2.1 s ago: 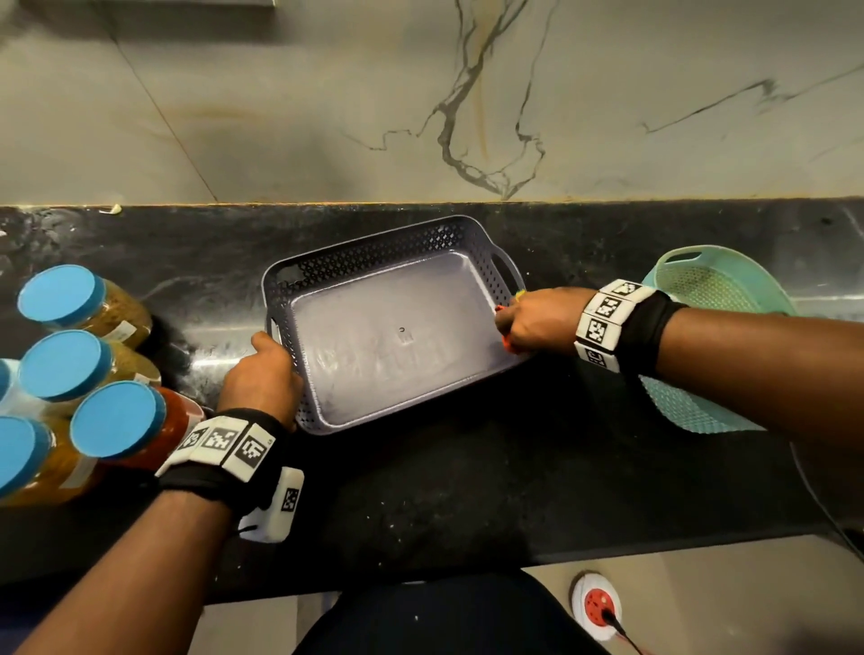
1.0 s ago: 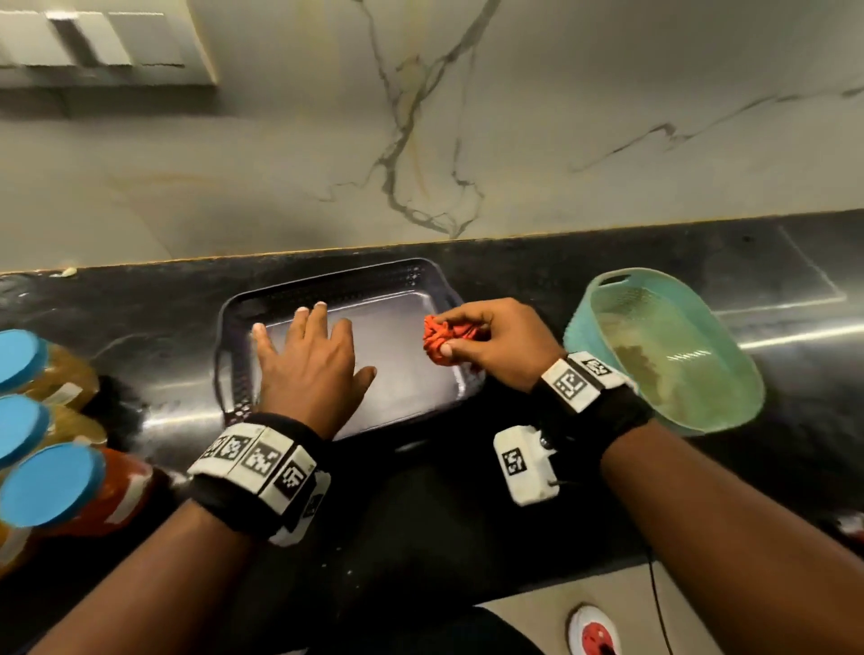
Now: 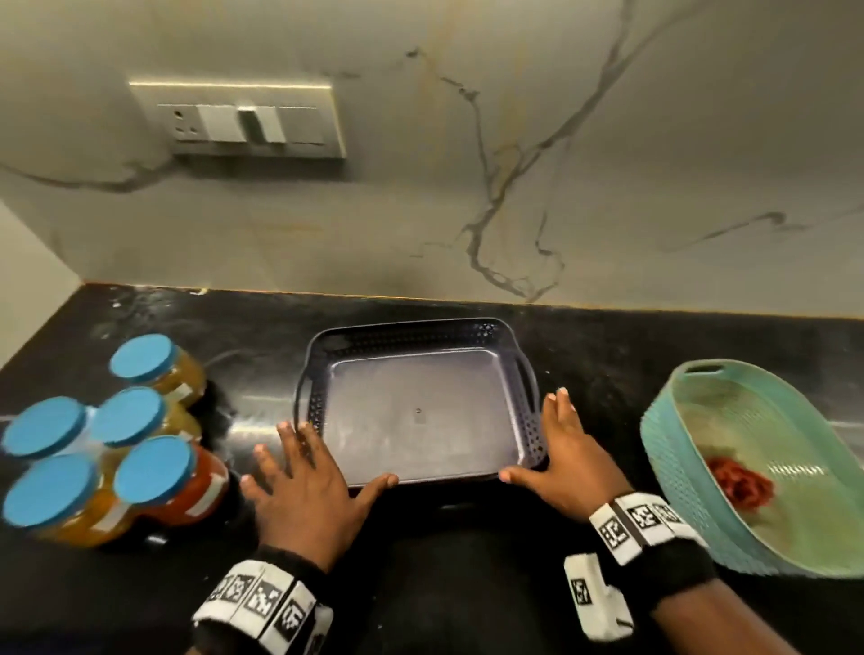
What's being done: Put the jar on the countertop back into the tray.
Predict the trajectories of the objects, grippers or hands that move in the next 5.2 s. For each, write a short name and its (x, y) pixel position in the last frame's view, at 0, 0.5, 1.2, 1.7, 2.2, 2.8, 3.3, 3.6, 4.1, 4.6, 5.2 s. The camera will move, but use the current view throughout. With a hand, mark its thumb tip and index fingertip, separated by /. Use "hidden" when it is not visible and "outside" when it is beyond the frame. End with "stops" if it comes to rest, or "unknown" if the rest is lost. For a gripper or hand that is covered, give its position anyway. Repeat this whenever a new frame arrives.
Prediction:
dark plastic tray: (419, 402) (415, 372) (405, 370) stops
blue-lidded jar of orange-yellow powder: (70, 502) (70, 502) (70, 502) (70, 502) (58, 500) (69, 489) (73, 454) (208, 357) (365, 311) (368, 315) (361, 307)
blue-lidded jar of red powder: (173, 479) (173, 479) (173, 479) (173, 479) (178, 483) (163, 506) (238, 454) (344, 380) (445, 338) (419, 321) (405, 319)
left hand: (387, 462)/(300, 422) (375, 421)/(303, 374) (339, 402)/(299, 363) (2, 465)/(34, 404) (81, 487)/outside (107, 486)/(25, 497) (81, 448)/(30, 418) (224, 351)/(192, 329) (376, 317)/(356, 286) (376, 321)/(357, 294) (314, 308)/(304, 283)
right hand: (501, 466)/(548, 391) (480, 424)/(536, 375) (456, 404)/(489, 356) (239, 443)/(233, 430) (159, 510)/(139, 464) (132, 538)/(141, 473) (181, 455)/(236, 412) (299, 380)/(351, 341) (418, 338)/(452, 298) (402, 316)/(424, 290) (364, 297)/(379, 276)

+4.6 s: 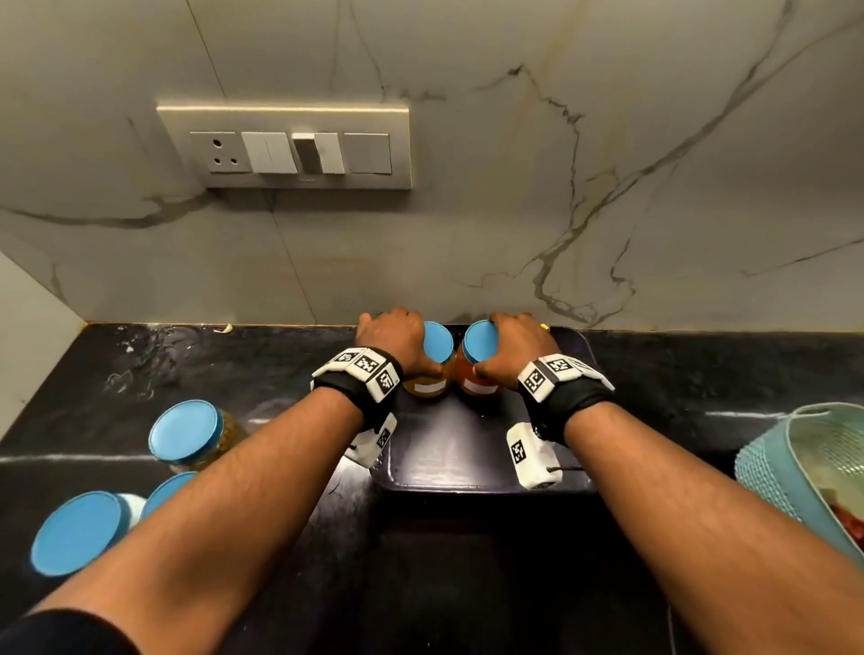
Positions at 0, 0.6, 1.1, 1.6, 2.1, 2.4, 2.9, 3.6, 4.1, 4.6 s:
blue-lidded jar of white powder: (70, 560) (70, 560) (70, 560) (102, 546) (137, 563) (384, 449) (463, 396) (461, 417) (451, 413) (451, 413)
blue-lidded jar of tan-yellow powder: (192, 518) (192, 518) (192, 518) (190, 541) (325, 460) (536, 392) (542, 369) (542, 376) (548, 361) (548, 361)
left hand: (442, 368)/(414, 334) (388, 369)/(369, 336) (36, 542)/outside (138, 538)/(71, 501) (183, 567)/(142, 472) (400, 465)/(370, 385) (472, 406)/(454, 352) (464, 433)/(448, 357) (219, 447)/(161, 400) (217, 460)/(162, 427)
right hand: (474, 363)/(493, 330) (443, 353)/(454, 324) (215, 539)/(186, 473) (198, 556)/(161, 503) (307, 492)/(324, 397) (531, 407)/(548, 338) (541, 381)/(548, 340) (540, 359)/(535, 340) (364, 443)/(365, 440) (292, 502)/(291, 479)

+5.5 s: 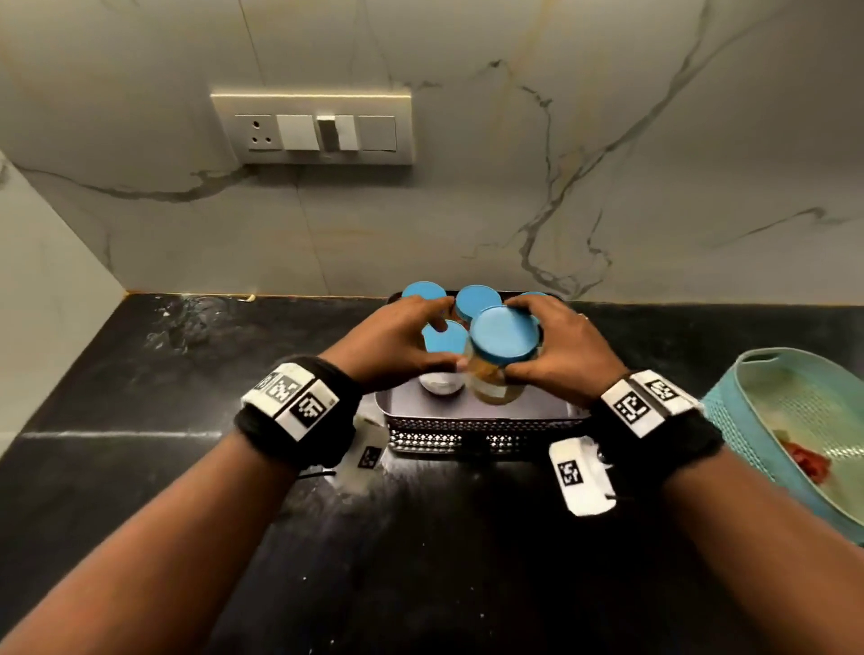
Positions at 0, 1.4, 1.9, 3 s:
left hand: (465, 365)/(456, 307) (412, 299)/(404, 295) (439, 326)/(406, 322) (432, 398)/(436, 377)
right hand: (496, 375)/(506, 306) (530, 317)/(535, 305) (514, 347)/(542, 312) (507, 391)/(520, 368)

